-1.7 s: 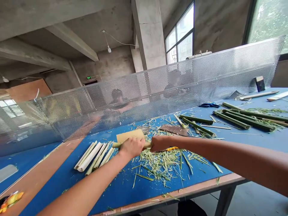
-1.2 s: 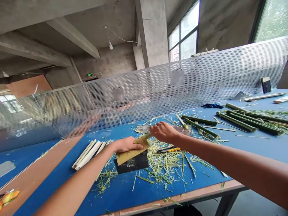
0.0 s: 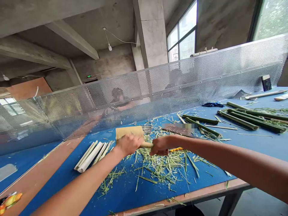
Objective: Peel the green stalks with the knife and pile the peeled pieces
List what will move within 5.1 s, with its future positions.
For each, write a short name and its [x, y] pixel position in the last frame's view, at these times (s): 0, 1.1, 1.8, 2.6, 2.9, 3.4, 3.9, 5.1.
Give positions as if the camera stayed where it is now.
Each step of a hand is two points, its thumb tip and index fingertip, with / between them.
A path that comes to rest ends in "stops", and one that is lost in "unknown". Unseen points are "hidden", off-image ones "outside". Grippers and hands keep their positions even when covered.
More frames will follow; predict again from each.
sandpaper sheet, dark with tan backing: [130, 134] [126, 141] hidden hidden [134, 153] [131, 157] hidden [132, 136]
left hand: [141, 146]/[139, 144] [140, 148]/[137, 147] [142, 148]/[141, 148] [143, 149]/[142, 147] [144, 150]/[142, 149] [141, 147]/[140, 147] [139, 146]/[139, 145] [123, 130]/[129, 125]
right hand: [151, 155]/[157, 157] [152, 147]/[154, 148] [154, 154]/[157, 155] [157, 154]/[163, 154] [155, 141]/[156, 143] [153, 142]/[155, 143] [152, 146]/[156, 146] [159, 157]/[165, 156]

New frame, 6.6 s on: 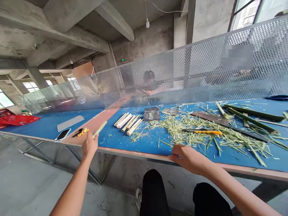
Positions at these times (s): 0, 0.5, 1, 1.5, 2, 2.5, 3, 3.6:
pale peeled stalk: [99, 130] [132, 122] [167, 120] [163, 119] [162, 124] [171, 129] [175, 135] [177, 133]
left hand: [97, 133]/[94, 136] [128, 133]/[126, 138] [153, 125]/[154, 132] [150, 128]/[151, 133] [156, 132]/[151, 129] [158, 134]/[153, 129] [164, 138]/[159, 137] [164, 136]/[159, 136]

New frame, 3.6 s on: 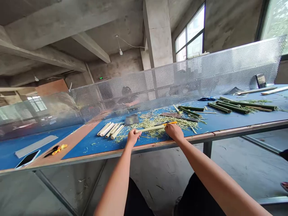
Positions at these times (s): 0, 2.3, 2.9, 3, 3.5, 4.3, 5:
pale peeled stalk: [151, 128] [156, 117] [156, 119] [156, 119] [156, 119] [149, 128] [137, 114]
bunch of pale peeled stalk pieces: [115, 131] [114, 125] [110, 125] [112, 123] [119, 130] [117, 131] [116, 132]
left hand: [142, 132]/[139, 133] [118, 128]/[114, 125] [117, 130]/[111, 126] [116, 131]/[110, 124] [119, 134]/[117, 129] [134, 121]/[134, 120] [140, 117]/[140, 118]
right hand: [167, 127]/[168, 129] [159, 119]/[160, 119] [158, 121]/[160, 121] [158, 121]/[160, 121] [158, 121]/[160, 121] [156, 124]/[154, 124] [170, 123]/[168, 121]

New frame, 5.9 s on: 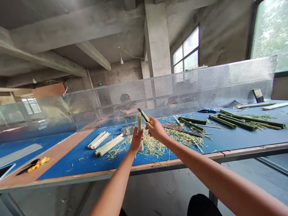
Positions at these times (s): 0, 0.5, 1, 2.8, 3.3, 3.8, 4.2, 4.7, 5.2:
pale peeled stalk: [140, 130] [139, 134] [141, 134] [141, 132] [141, 133] [140, 134] [149, 133] [137, 130] [135, 135]
yellow utility knife: [145, 116] [149, 117] [151, 115] [151, 133] [149, 138] [147, 144] [158, 143] [163, 111] [146, 123]
left hand: [143, 129]/[143, 129] [142, 130]/[142, 130] [143, 128]/[139, 124] [139, 144]/[137, 139] [159, 139]/[165, 142] [136, 143]/[136, 139] [146, 147]/[145, 148] [141, 144]/[140, 144] [140, 145]/[139, 146]
right hand: [147, 124]/[146, 122] [151, 119]/[150, 122] [151, 121]/[154, 122] [155, 140]/[156, 143] unknown

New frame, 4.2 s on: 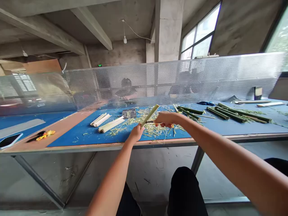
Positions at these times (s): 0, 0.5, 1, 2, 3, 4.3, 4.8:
pale peeled stalk: [149, 116] [138, 112] [136, 117] [137, 120] [138, 118] stops
yellow utility knife: [158, 123] [166, 94] [149, 104] [150, 99] [143, 98] [144, 103] [146, 103]
left hand: [145, 128]/[144, 129] [140, 125]/[139, 125] [140, 125]/[139, 126] [142, 111]/[140, 108] [139, 106]/[137, 104] [134, 105]/[133, 103] [135, 106]/[133, 104]
right hand: [152, 124]/[155, 128] [166, 99]/[168, 104] [150, 105]/[150, 109] [147, 107]/[144, 106] [141, 105]/[140, 102] [147, 105]/[145, 107] [148, 105]/[148, 110]

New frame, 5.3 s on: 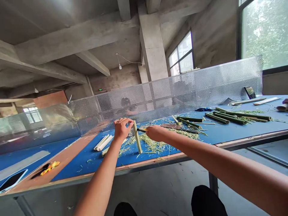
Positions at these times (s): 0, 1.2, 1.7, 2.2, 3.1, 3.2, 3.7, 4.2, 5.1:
pale peeled stalk: [137, 137] [142, 137] [142, 124] [137, 132] [154, 140] [154, 139] [154, 140] [151, 136] [143, 133]
yellow utility knife: hidden [152, 140] [151, 135] [169, 140] [176, 146] [176, 146] [176, 146] [176, 146] hidden
left hand: [133, 124]/[133, 124] [140, 124]/[138, 124] [139, 137]/[139, 137] [130, 145]/[131, 146] [144, 148]/[144, 149] [145, 148]/[144, 149] [145, 147]/[144, 149] [143, 146]/[142, 149] [140, 147]/[139, 146]

